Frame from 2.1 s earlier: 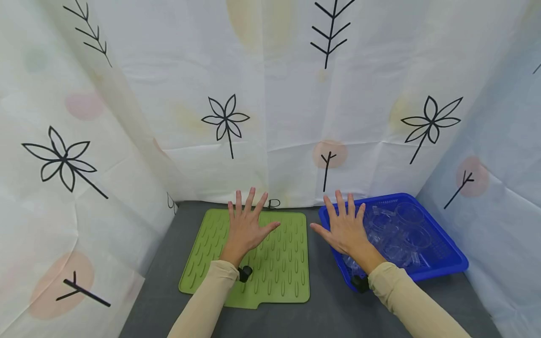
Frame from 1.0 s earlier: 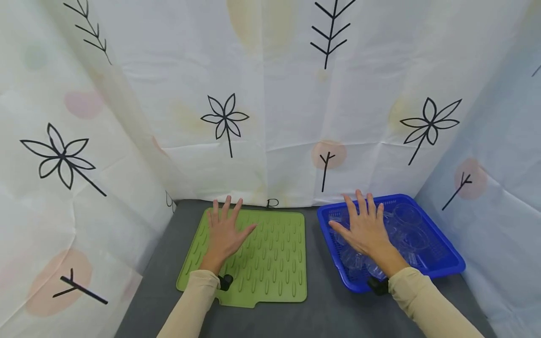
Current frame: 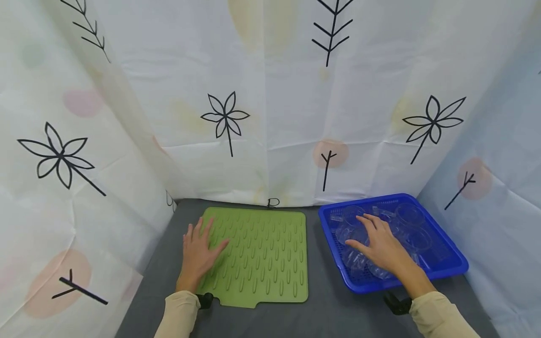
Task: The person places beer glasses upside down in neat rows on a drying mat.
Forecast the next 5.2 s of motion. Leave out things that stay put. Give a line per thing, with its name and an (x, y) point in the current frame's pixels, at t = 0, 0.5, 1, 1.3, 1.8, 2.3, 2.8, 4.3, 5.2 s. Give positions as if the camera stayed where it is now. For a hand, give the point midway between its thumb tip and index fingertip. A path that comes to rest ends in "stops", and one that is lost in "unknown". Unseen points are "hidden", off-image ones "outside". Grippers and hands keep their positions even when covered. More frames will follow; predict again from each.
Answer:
clear glass beer mug: (359, 254) (359, 254) (359, 254) (359, 254) (359, 254) (359, 249) (359, 244) (339, 212) (296, 204)
left hand: (218, 231) (211, 240) (208, 240) (211, 242) stops
right hand: (353, 230) (353, 241) (352, 245) (352, 245) (353, 245) (353, 239) (353, 234) (343, 206) (313, 198)

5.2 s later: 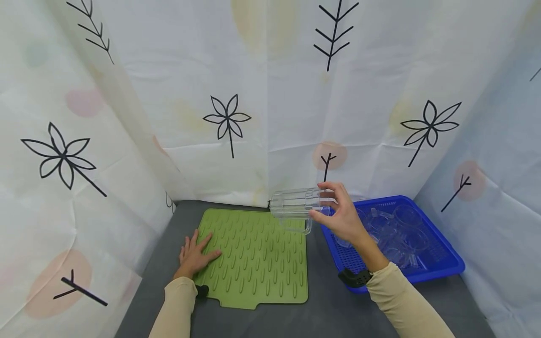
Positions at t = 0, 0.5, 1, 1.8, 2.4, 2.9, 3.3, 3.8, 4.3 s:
clear glass beer mug: (298, 205) (286, 207) (262, 211) (247, 222) (242, 225) (241, 225) (240, 225) (234, 225) (223, 225)
left hand: (213, 243) (214, 243) (214, 243) (212, 242) (216, 219) (222, 216) (223, 216) (219, 213) (215, 214)
right hand: (314, 199) (300, 202) (275, 205) (255, 217) (250, 220) (251, 219) (251, 220) (251, 224) (258, 225)

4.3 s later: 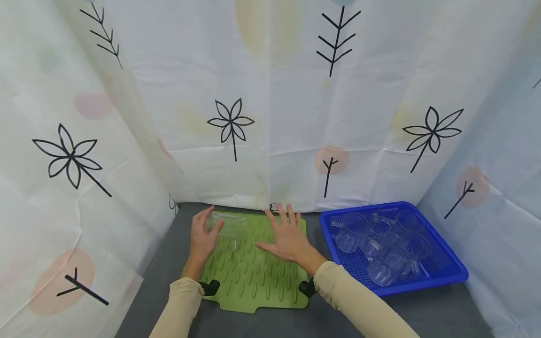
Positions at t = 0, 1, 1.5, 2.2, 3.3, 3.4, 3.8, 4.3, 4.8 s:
clear glass beer mug: (225, 227) (216, 223) (218, 221) (222, 220) (223, 216) stops
left hand: (217, 215) (220, 213) (222, 212) (224, 209) (217, 216) (217, 219) (216, 233) (219, 246) (220, 246)
right hand: (260, 227) (289, 231) (301, 228) (311, 228) (321, 229) (322, 229) (328, 222) (334, 219) (337, 223)

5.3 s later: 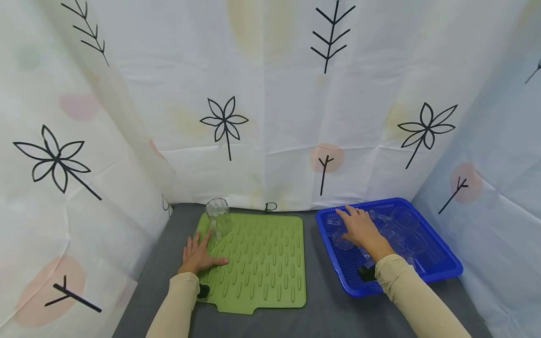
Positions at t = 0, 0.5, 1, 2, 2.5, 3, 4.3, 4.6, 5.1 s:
clear glass beer mug: (346, 234) (346, 234) (345, 231) (344, 218) (340, 212) (331, 210) (299, 211) (291, 214) (280, 217)
right hand: (339, 225) (340, 226) (342, 228) (342, 215) (343, 208) (335, 207) (309, 211) (301, 214) (289, 217)

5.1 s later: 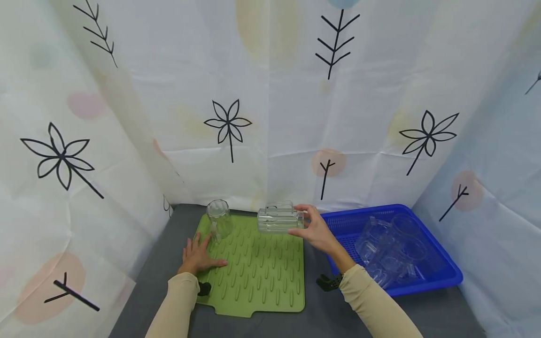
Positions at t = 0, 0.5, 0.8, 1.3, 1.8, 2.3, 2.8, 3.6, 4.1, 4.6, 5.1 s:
clear glass beer mug: (281, 220) (273, 224) (269, 225) (267, 222) (266, 219) (261, 220) (260, 221) (257, 218) (256, 220) (254, 220) (254, 224)
left hand: (216, 249) (209, 241) (205, 231) (212, 208) (239, 206) (248, 209) (250, 213) (251, 219) (254, 223) (256, 220) (258, 220)
right hand: (290, 220) (280, 223) (276, 224) (275, 223) (274, 221) (270, 221) (269, 222) (270, 225) (282, 226) unknown

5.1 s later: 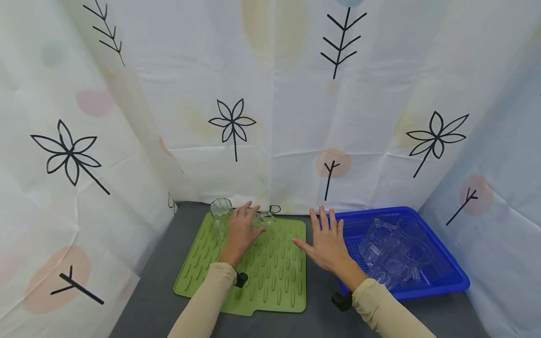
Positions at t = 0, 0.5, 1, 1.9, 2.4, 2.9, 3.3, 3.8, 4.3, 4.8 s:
left hand: (261, 219) (265, 219) (269, 218) (263, 218) (249, 223) (229, 227) (215, 231) (212, 243) (215, 252) (216, 253)

